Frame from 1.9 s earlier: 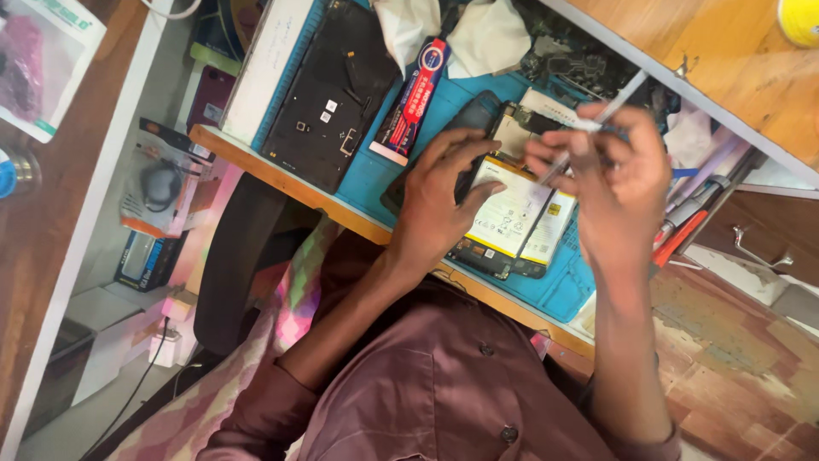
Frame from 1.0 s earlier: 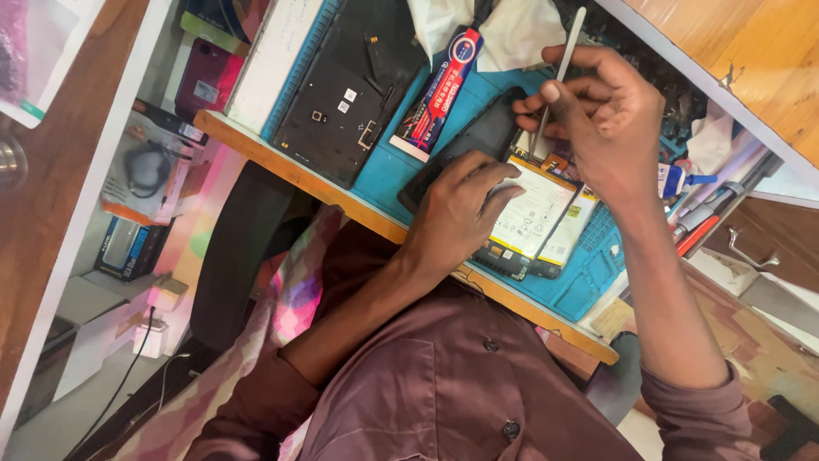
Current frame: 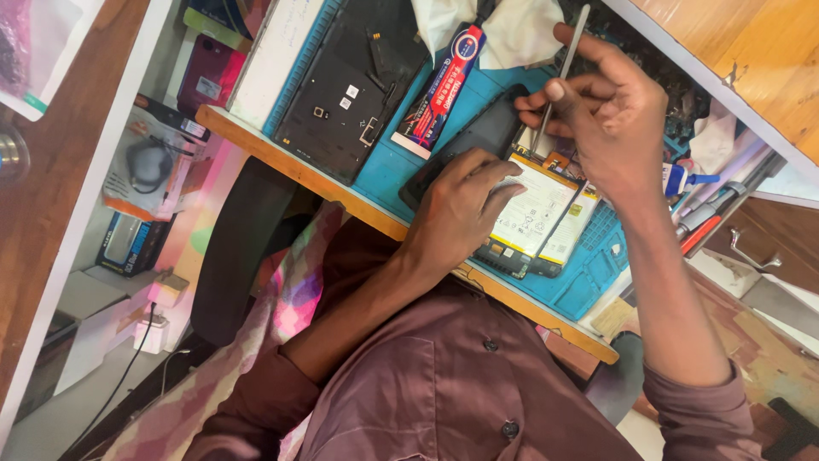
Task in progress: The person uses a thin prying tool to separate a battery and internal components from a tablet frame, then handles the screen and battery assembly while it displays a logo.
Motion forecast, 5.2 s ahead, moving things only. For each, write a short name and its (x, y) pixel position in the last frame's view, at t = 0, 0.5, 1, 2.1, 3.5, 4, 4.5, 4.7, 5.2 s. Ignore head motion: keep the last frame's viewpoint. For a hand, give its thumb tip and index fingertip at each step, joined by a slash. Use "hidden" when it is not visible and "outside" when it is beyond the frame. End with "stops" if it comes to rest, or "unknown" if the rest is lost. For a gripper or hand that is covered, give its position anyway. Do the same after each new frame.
thin metal prying tool: (561, 78) (552, 82) (551, 82) (569, 189) (554, 197) stops
left hand: (520, 191)/(516, 170) (519, 189)/(516, 169) (519, 190)/(516, 170) (513, 188)/(529, 151) (521, 190)/(539, 155) (520, 182)/(542, 151) (507, 178)/(538, 151) (512, 177)/(543, 147) (525, 180)/(534, 153)
right hand: (547, 83)/(558, 30) (543, 90)/(551, 28) (545, 87)/(545, 30) (541, 183)/(567, 154) (541, 197)/(552, 168) (544, 202)/(550, 171) (545, 199)/(553, 168) stops

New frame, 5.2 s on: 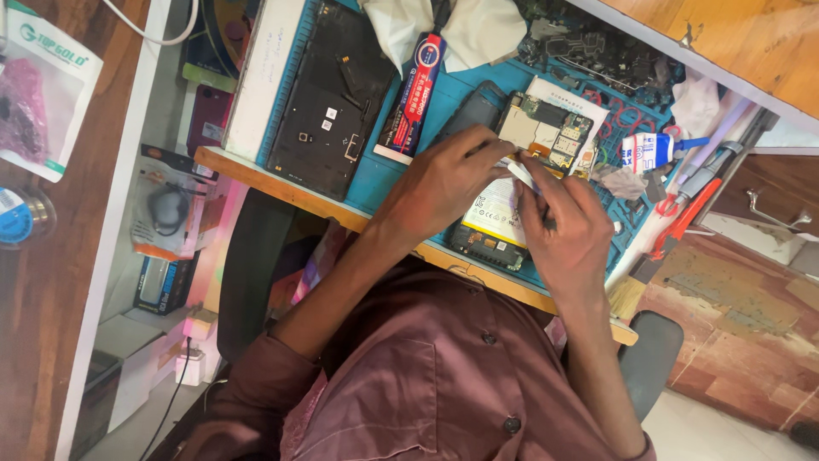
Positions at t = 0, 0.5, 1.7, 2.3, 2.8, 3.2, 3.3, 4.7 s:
thin metal prying tool: (532, 183) (533, 184) (558, 180) (520, 181) (511, 180) (510, 184) (508, 185) hidden
left hand: (504, 176)/(508, 149) (492, 180)/(510, 153) (486, 179)/(509, 156) (484, 189)/(504, 160) (492, 185)/(501, 163) (483, 172)/(509, 149) (484, 176)/(513, 150) (485, 193)/(508, 148)
right hand: (522, 189)/(530, 157) (522, 188)/(528, 155) (518, 183)/(530, 154) (523, 192)/(524, 160) (515, 196)/(522, 162) (517, 202)/(523, 159) (516, 202)/(521, 159) (520, 219)/(530, 152)

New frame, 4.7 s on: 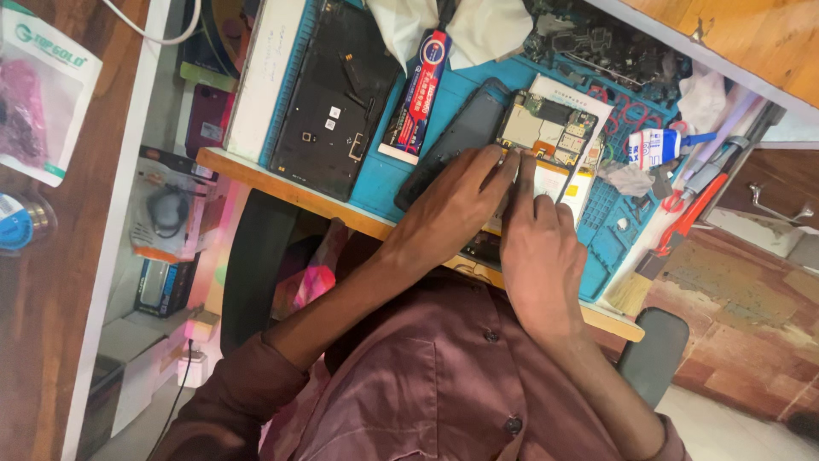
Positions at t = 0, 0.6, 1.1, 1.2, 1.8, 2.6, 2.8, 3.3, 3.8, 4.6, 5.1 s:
opened tablet with exposed battery and circuit board: (522, 182) (529, 186) (527, 188) (528, 189) (535, 195) (725, 333) (769, 425) outside (738, 411) (752, 431) (716, 396)
left hand: (490, 195)/(513, 150) (526, 174)/(533, 98) (507, 169)/(521, 89) (510, 168)/(520, 90) (520, 176)/(528, 87) (697, 437)/(745, 215) outside unknown
right hand: (525, 221)/(535, 154) (632, 212)/(653, 195) (530, 187)/(588, 149) (522, 194)/(597, 146) (529, 210)/(619, 156) (732, 360)/(750, 230) (737, 367)/(759, 247) (726, 383)/(745, 264) (718, 374)/(743, 274) (711, 375)/(732, 286) (694, 364)/(704, 289)

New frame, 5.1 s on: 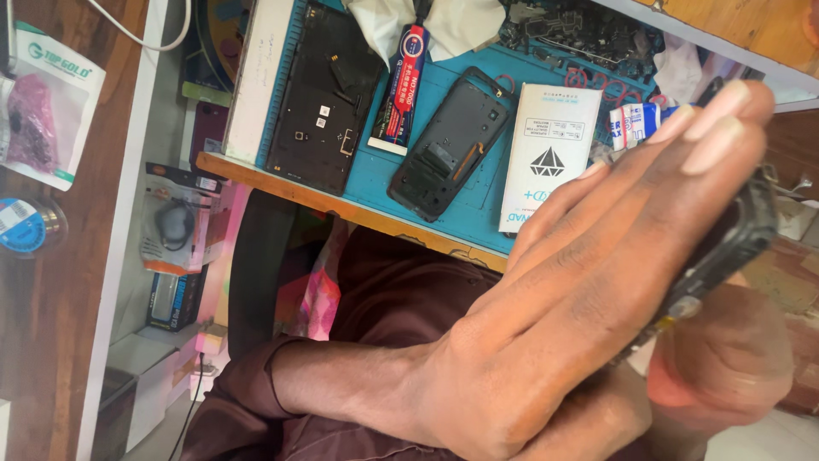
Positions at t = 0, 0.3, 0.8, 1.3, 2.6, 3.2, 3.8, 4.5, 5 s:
opened tablet with exposed battery and circuit board: (691, 292) (639, 235) (675, 282) (672, 290) (660, 238) (638, 215) (642, 213) (603, 206) (604, 205)
left hand: (626, 295)/(679, 91) (598, 301)/(607, 110) (610, 296)/(605, 184) (615, 299)/(608, 197) (625, 261)/(597, 132) (610, 220)/(574, 136) (620, 227)/(593, 132) (572, 195)/(556, 118) (620, 199)/(549, 94)
right hand: (681, 288)/(685, 220) (642, 278)/(640, 183) (665, 306)/(749, 188) (667, 324)/(714, 211) (707, 237)/(693, 174) (660, 218)/(659, 167) (655, 224)/(667, 155) (670, 197)/(642, 147) (676, 211)/(654, 149)

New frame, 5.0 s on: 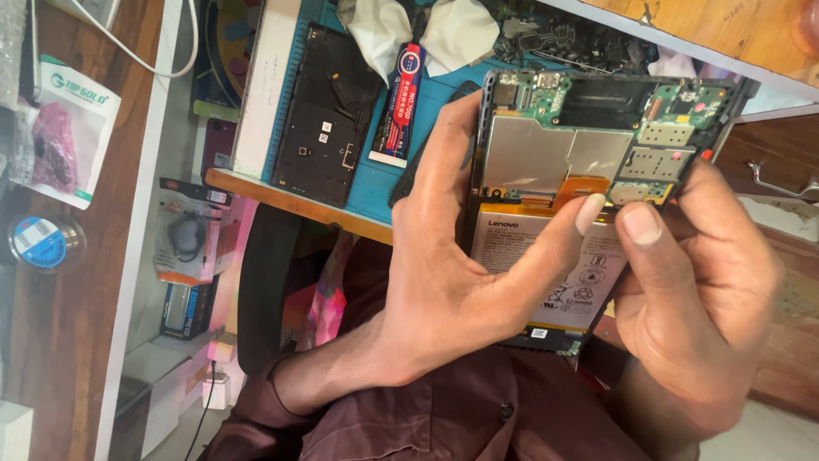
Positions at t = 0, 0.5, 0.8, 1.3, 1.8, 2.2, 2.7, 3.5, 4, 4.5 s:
opened tablet with exposed battery and circuit board: (576, 215) (567, 216) (570, 215) (569, 217) (570, 218) (561, 217) (565, 221) (570, 225) stops
left hand: (586, 211)/(517, 113) (604, 205)/(540, 122) (604, 207)/(547, 127) (609, 215)/(558, 135) (606, 214)/(558, 135) (594, 205)/(551, 121) (610, 203)/(523, 65) (592, 232)/(532, 66) (602, 230)/(531, 66) (599, 230)/(532, 76)
right hand: (645, 220)/(627, 159) (646, 219)/(621, 153) (669, 227)/(627, 145) (677, 228)/(627, 148) (668, 215)/(619, 161) (655, 221)/(613, 167) (632, 215)/(608, 177) (627, 223)/(610, 187) (647, 229)/(609, 184) (632, 227)/(612, 194)

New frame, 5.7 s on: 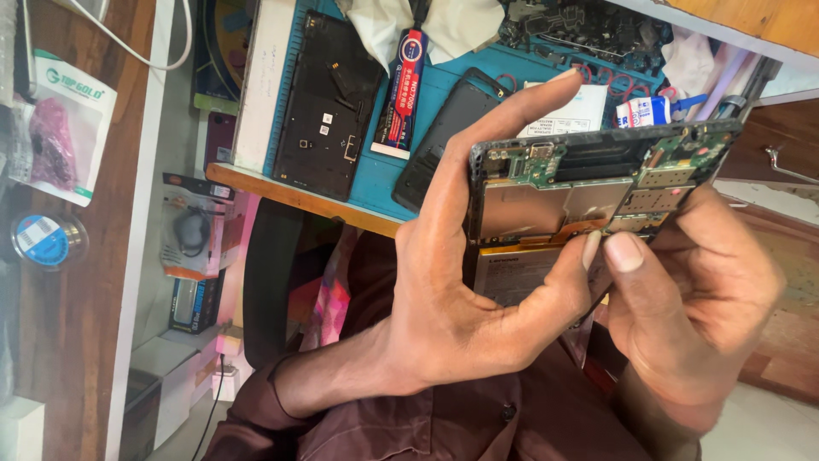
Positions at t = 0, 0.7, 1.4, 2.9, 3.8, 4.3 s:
opened tablet with exposed battery and circuit board: (571, 238) (581, 237) (550, 221) (547, 229) (531, 214) (530, 215)
left hand: (586, 245)/(534, 67) (596, 240)/(561, 84) (566, 221)/(513, 49) (585, 232)/(518, 80) (594, 216)/(463, 55) (590, 229)/(518, 79)
right hand: (625, 235)/(616, 191) (620, 233)/(622, 187) (666, 231)/(610, 149) (636, 241)/(621, 146) (620, 271)/(607, 171) (593, 253)/(604, 154)

